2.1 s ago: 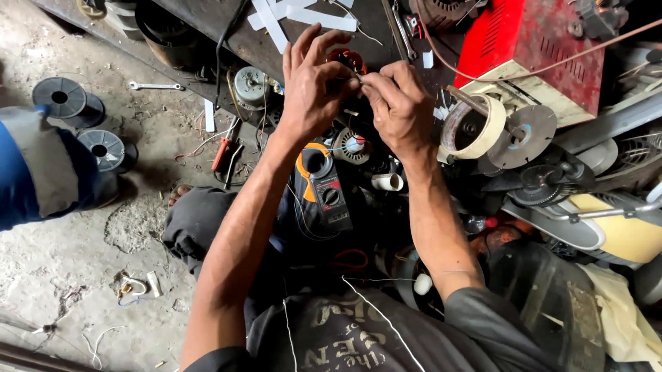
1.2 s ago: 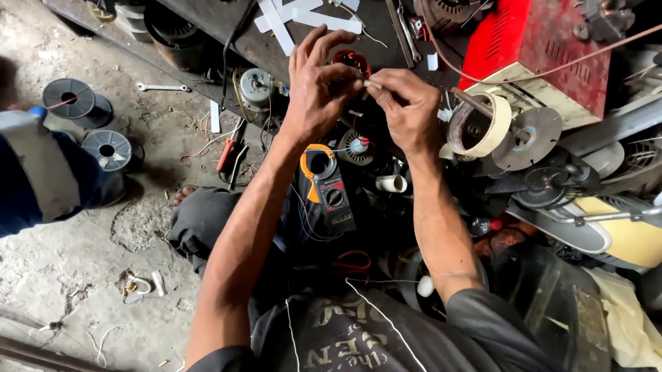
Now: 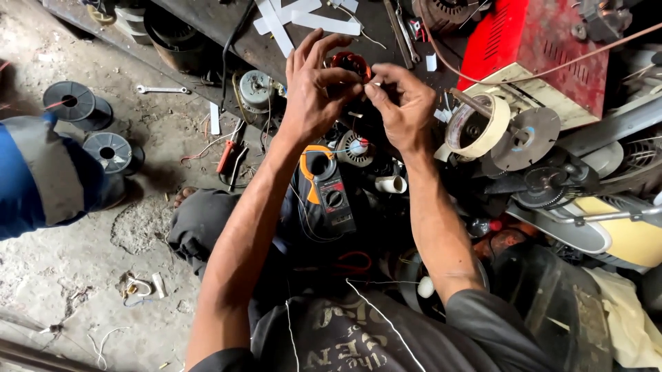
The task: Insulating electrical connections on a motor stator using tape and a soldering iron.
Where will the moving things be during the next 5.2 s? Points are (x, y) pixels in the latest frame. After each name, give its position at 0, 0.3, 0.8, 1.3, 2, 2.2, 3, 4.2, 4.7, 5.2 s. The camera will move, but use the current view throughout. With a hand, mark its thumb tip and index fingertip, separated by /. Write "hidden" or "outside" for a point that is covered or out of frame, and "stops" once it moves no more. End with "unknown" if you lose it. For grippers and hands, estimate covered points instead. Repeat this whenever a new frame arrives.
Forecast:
red-handled scissors: (343, 265) (343, 265) (350, 268) (354, 270) (475, 220) (476, 197) (345, 268) stops
short piece of masking tape: hidden hidden hidden hidden hidden hidden (359, 186) (378, 147) (355, 103) (383, 93)
right hand: (369, 86)/(374, 70) (376, 78)/(376, 74) (361, 220)/(355, 215) (367, 279)/(368, 265) (498, 246)/(480, 242) (492, 225)/(477, 221) (371, 223)/(362, 219) (370, 141)/(372, 138) (346, 109)/(347, 103) (375, 99)/(371, 99)

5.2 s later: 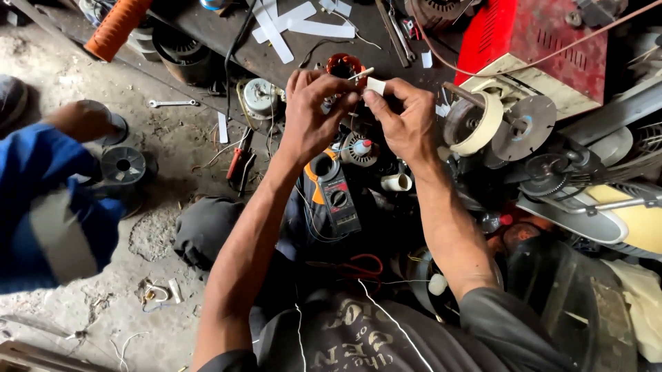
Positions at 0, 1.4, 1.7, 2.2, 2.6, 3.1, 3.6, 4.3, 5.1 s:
short piece of masking tape: (375, 87) (363, 93) (364, 94) (365, 101) (365, 87) (359, 96) (360, 100) (358, 98) (353, 91)
left hand: (360, 100)/(357, 94) (353, 86)/(352, 98) (359, 91)/(355, 96) (358, 97)/(354, 100) (359, 94)/(354, 101) (359, 98)/(352, 99) (351, 93)/(349, 98) (357, 93)/(355, 94) (355, 92)/(344, 100)
right hand: (367, 93)/(365, 94) (362, 99)/(361, 93) (358, 97)/(360, 94) (360, 99)/(362, 95) (364, 97)/(376, 97) (358, 98)/(360, 93) (377, 88)/(361, 83) (360, 97)/(366, 98) (354, 97)/(355, 87)

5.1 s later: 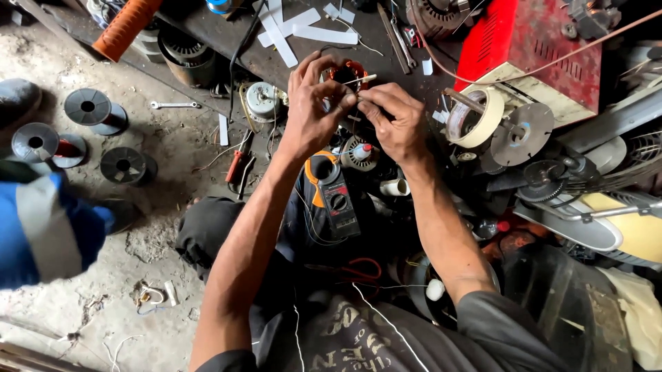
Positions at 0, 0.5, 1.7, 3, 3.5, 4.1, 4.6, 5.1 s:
red-handled scissors: (351, 270) (351, 270) (406, 265) (474, 194) (361, 266) (350, 265) stops
roll of masking tape: (476, 116) (476, 116) (476, 116) (493, 129) (472, 120) stops
short piece of masking tape: (357, 97) hidden (371, 96) stops
longer piece of masking tape: hidden hidden hidden (427, 182) (356, 192) (375, 181) (378, 184) (367, 134)
left hand: (359, 99)/(348, 106) (342, 82)/(338, 82) (445, 147)/(437, 128) (414, 197)/(410, 202) (347, 198)/(343, 215) (324, 141)/(322, 145) (305, 112)/(303, 105) (330, 124)/(328, 117)
right hand: (358, 103)/(359, 94) (358, 97)/(368, 96) (397, 276)/(407, 266) (467, 220)/(476, 217) (366, 250)/(360, 245) (392, 177)/(379, 178) (385, 181)/(382, 176) (364, 137)/(364, 128)

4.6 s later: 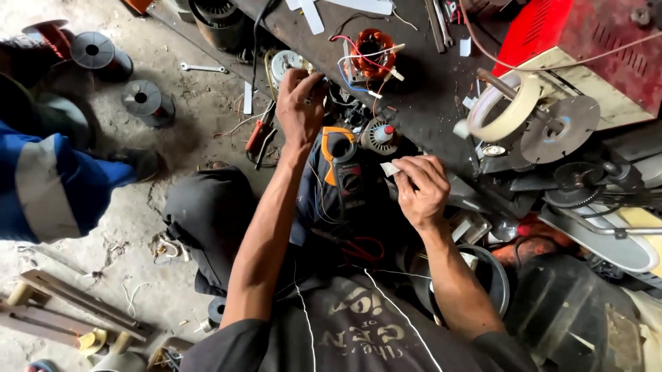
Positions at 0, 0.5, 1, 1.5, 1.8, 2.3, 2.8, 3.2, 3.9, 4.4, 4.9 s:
longer piece of masking tape: (390, 168) (383, 113) (370, 90) (383, 87) (404, 76) (382, 90) (375, 83) (373, 74) (367, 77) (369, 90) (372, 89)
left hand: (325, 85)/(323, 76) (347, 99)/(346, 90) (363, 107)/(366, 76) (375, 95)/(372, 89) (372, 86)/(372, 87) (371, 84)/(370, 85) (365, 77)/(365, 82) (366, 76)/(368, 84) (366, 76)/(364, 81) (361, 76)/(360, 89) (363, 85)/(367, 82)
right hand: (398, 165)/(395, 160) (380, 116)/(381, 105) (371, 94)/(369, 89) (385, 88)/(384, 90) (397, 80)/(392, 78) (371, 89)/(376, 75) (368, 93)/(370, 76) (373, 80)/(371, 74) (371, 80)/(369, 78) (383, 72)/(374, 71) (369, 87)/(374, 74)

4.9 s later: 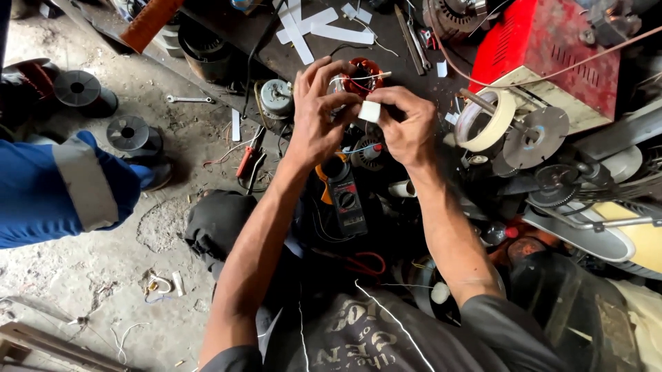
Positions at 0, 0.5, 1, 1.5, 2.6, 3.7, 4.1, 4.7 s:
longer piece of masking tape: (369, 111) (367, 87) (362, 105) (368, 98) (365, 103) (367, 106) hidden hidden

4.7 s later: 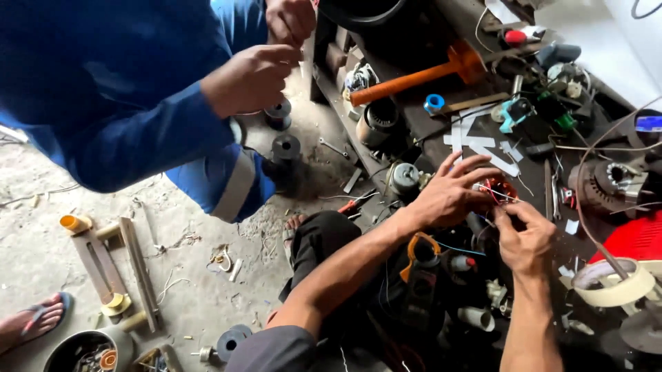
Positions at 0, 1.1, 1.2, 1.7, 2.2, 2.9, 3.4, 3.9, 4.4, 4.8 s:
red-handled scissors: (404, 351) (404, 351) (404, 351) (404, 351) (404, 351) (404, 351) (403, 359) (402, 367) (562, 368) (557, 343)
longer piece of masking tape: hidden hidden (490, 192) (478, 172) hidden hidden (504, 192) stops
left hand: (484, 206)/(496, 203) (463, 204)/(483, 192) (471, 197)/(487, 191) (475, 177)/(477, 171) (504, 197)/(507, 191) (501, 231)/(515, 193) (520, 258)/(527, 250) (560, 289)/(557, 294) (536, 304)/(527, 307) (537, 304)/(527, 309)
right hand: (499, 208)/(497, 208) (516, 220)/(536, 209) (523, 227)/(533, 213) (519, 213)/(527, 202) (525, 204)/(521, 196) (515, 213)/(515, 205) (408, 356)/(408, 345) outside outside (545, 364)/outside

